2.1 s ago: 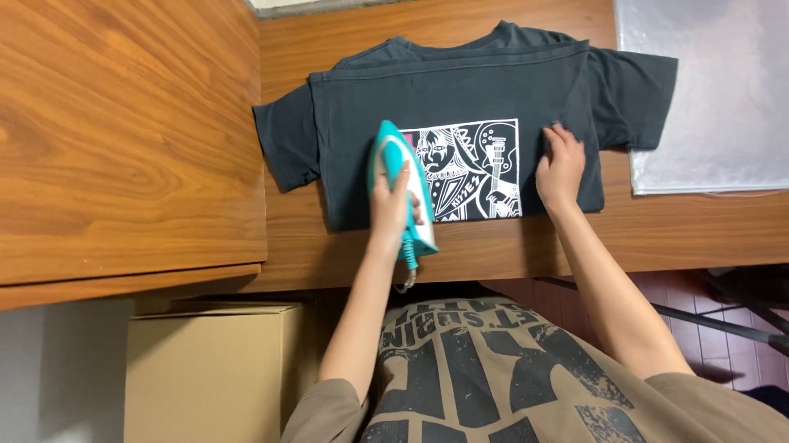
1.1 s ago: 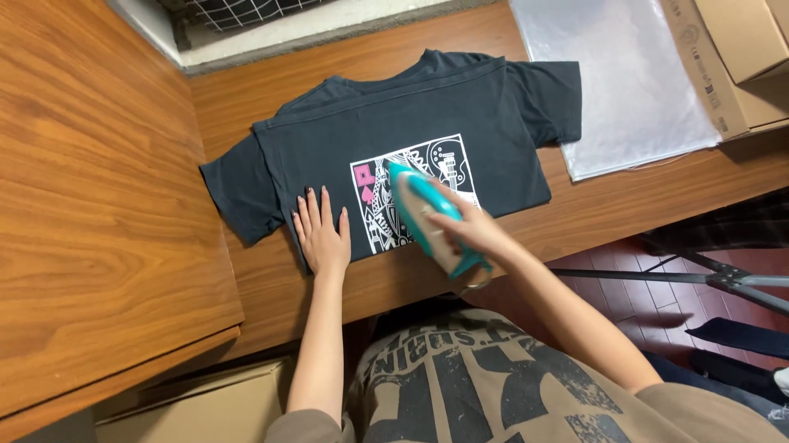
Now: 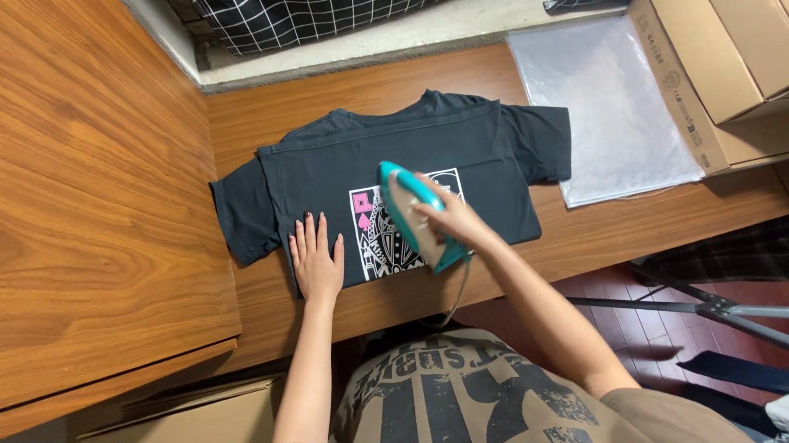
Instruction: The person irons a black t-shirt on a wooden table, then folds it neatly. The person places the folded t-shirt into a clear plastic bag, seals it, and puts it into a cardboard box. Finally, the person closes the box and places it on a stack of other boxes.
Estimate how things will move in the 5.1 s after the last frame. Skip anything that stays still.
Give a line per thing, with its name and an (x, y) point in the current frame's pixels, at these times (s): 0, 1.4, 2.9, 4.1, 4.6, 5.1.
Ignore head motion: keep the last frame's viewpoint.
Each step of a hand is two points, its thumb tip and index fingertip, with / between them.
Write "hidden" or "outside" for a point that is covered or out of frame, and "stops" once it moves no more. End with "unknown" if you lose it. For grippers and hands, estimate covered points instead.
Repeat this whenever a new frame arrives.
teal and white iron: (419, 215) (495, 158) (485, 138) (486, 174) (476, 227) (551, 223)
right hand: (413, 210)/(413, 176) (489, 140)/(501, 114) (446, 129)/(467, 94) (472, 176)/(487, 142) (473, 227)/(479, 194) (547, 214)/(563, 184)

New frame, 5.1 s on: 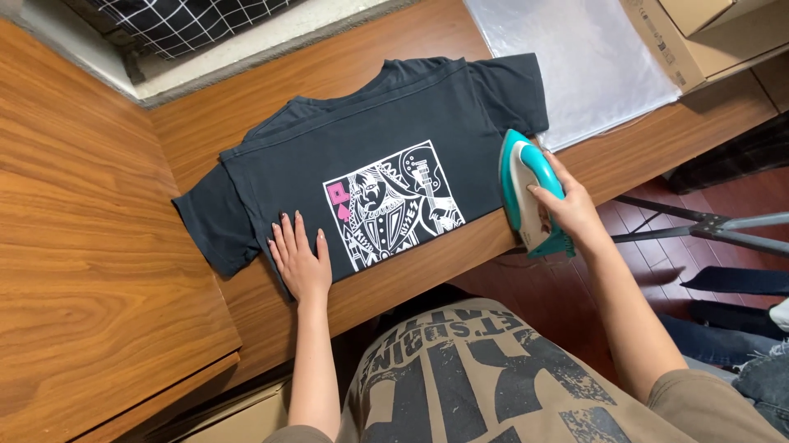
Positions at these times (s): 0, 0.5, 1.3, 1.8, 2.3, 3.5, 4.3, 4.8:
teal and white iron: (533, 194) (380, 242) (502, 191) (379, 232) (365, 210) (300, 244) (197, 333) (219, 348)
left hand: (320, 232)/(298, 216) (320, 235)/(296, 216) (308, 237)/(289, 218) (306, 238)/(291, 220) (302, 240)/(290, 221) (315, 235)/(322, 241) (221, 351)/(231, 372) (237, 356)/(232, 365)
right hand: (527, 186)/(541, 150) (374, 263)/(370, 215) (500, 177)/(515, 143) (369, 245)/(363, 200) (353, 214)/(352, 175) (323, 302)/(303, 236) (362, 194)/(363, 160) (361, 193)/(365, 158)

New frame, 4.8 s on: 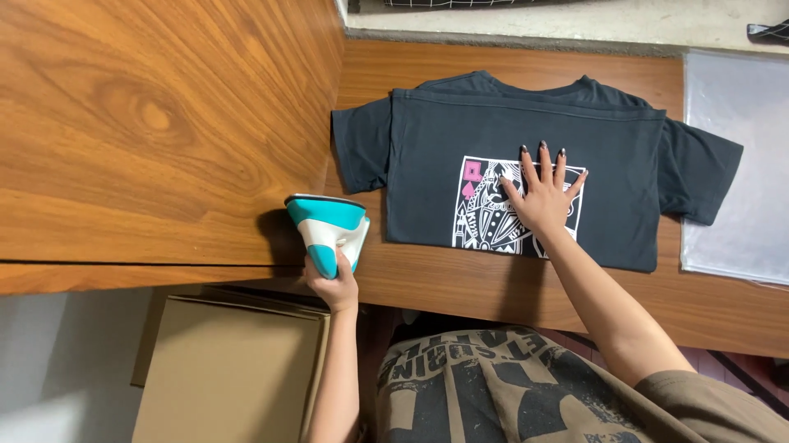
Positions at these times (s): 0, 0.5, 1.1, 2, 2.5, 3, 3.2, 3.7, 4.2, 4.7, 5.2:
black printed t-shirt: (524, 170) (524, 170) (524, 170) (524, 170) (547, 162) (575, 166) (575, 166) (575, 168) (576, 168) (539, 179) (562, 179)
left hand: (333, 249)/(325, 254) (340, 264)/(289, 274) (409, 181)/(396, 169) (354, 151)/(339, 157) (448, 97)/(432, 96) (640, 166)/(631, 140) (546, 156)/(543, 140) (524, 178)/(515, 152) (524, 181)/(517, 155) (517, 188)/(509, 160) (500, 156)/(504, 149)
right hand: (502, 178)/(523, 150) (505, 179)/(524, 151) (506, 181)/(525, 152) (616, 184)/(630, 167) (615, 181)/(631, 165) (614, 183)/(628, 167) (614, 184)/(624, 169) (554, 192)/(562, 175) (528, 227)/(536, 234) (695, 173)/(722, 189) (716, 124)/(724, 130)

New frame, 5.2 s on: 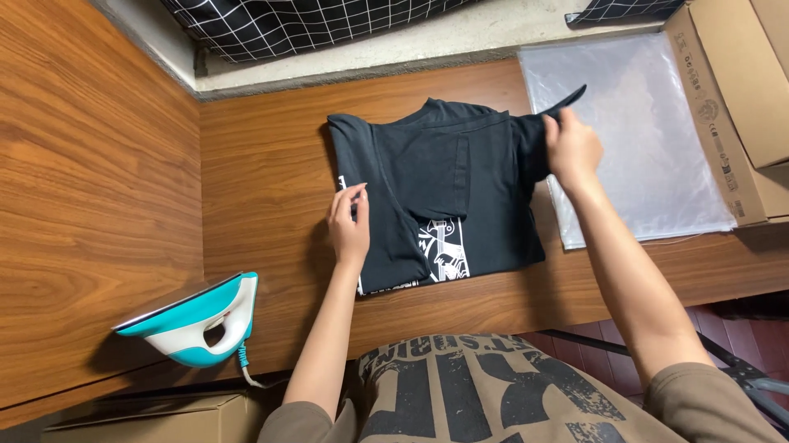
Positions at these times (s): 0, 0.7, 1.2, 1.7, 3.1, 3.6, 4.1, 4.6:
black printed t-shirt: (438, 197) (388, 206) (388, 205) (391, 197) (414, 224) (412, 209) (411, 215) (433, 261)
left hand: (363, 194)/(365, 186) (291, 185)/(323, 173) (328, 199)/(330, 200) (425, 177)/(400, 157) (359, 237)/(371, 223) (366, 211)/(371, 219) (369, 230)/(350, 220) (402, 209)/(396, 185)
right hand: (547, 117)/(557, 120) (359, 182)/(364, 160) (390, 191)/(392, 163) (453, 188)/(461, 159) (449, 223)/(444, 218) (449, 205)/(452, 218) (456, 217)/(473, 196) (406, 218)/(405, 192)

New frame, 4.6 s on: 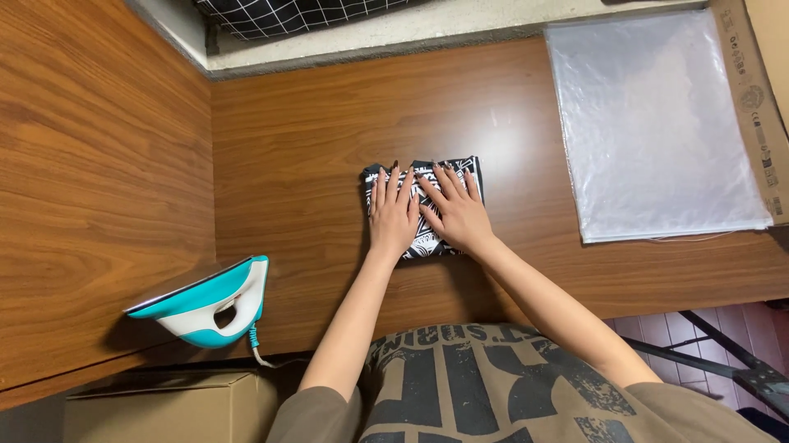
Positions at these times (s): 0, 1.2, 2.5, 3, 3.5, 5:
clear plastic bag: (655, 124) (655, 124) (655, 124) (648, 134) (611, 132) (345, 175)
left hand: (416, 196)/(411, 172) (467, 211)/(472, 205) (587, 221)/(572, 221) (582, 200)/(569, 221) (527, 158)/(529, 151) (350, 230)/(365, 232)
right hand: (419, 207)/(420, 179) (539, 223)/(557, 198) (595, 230)/(624, 209) (611, 235)/(634, 215) (551, 261)/(553, 251) (430, 156)/(437, 188)

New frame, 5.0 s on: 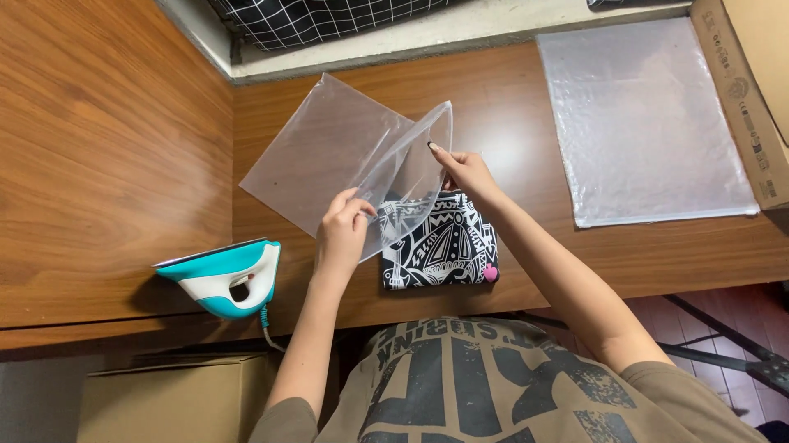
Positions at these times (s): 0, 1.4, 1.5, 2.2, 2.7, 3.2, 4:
black printed t-shirt: (439, 241) (458, 232) (481, 207) (477, 168) (440, 160) (402, 169) (367, 137)
clear plastic bag: (351, 166) (352, 145) (352, 146) (355, 147) stops
left hand: (356, 215)/(369, 217) (354, 186)/(352, 150) (362, 179)/(361, 142) (402, 179)/(408, 135) (405, 193)/(431, 150) (400, 208)/(435, 183) (364, 235)/(388, 195)
right hand: (430, 148)/(438, 178) (464, 225)/(474, 216) (481, 200)/(490, 187) (497, 162)/(500, 135) (442, 160)/(446, 153) (420, 177)/(413, 177) (372, 151)/(374, 155)

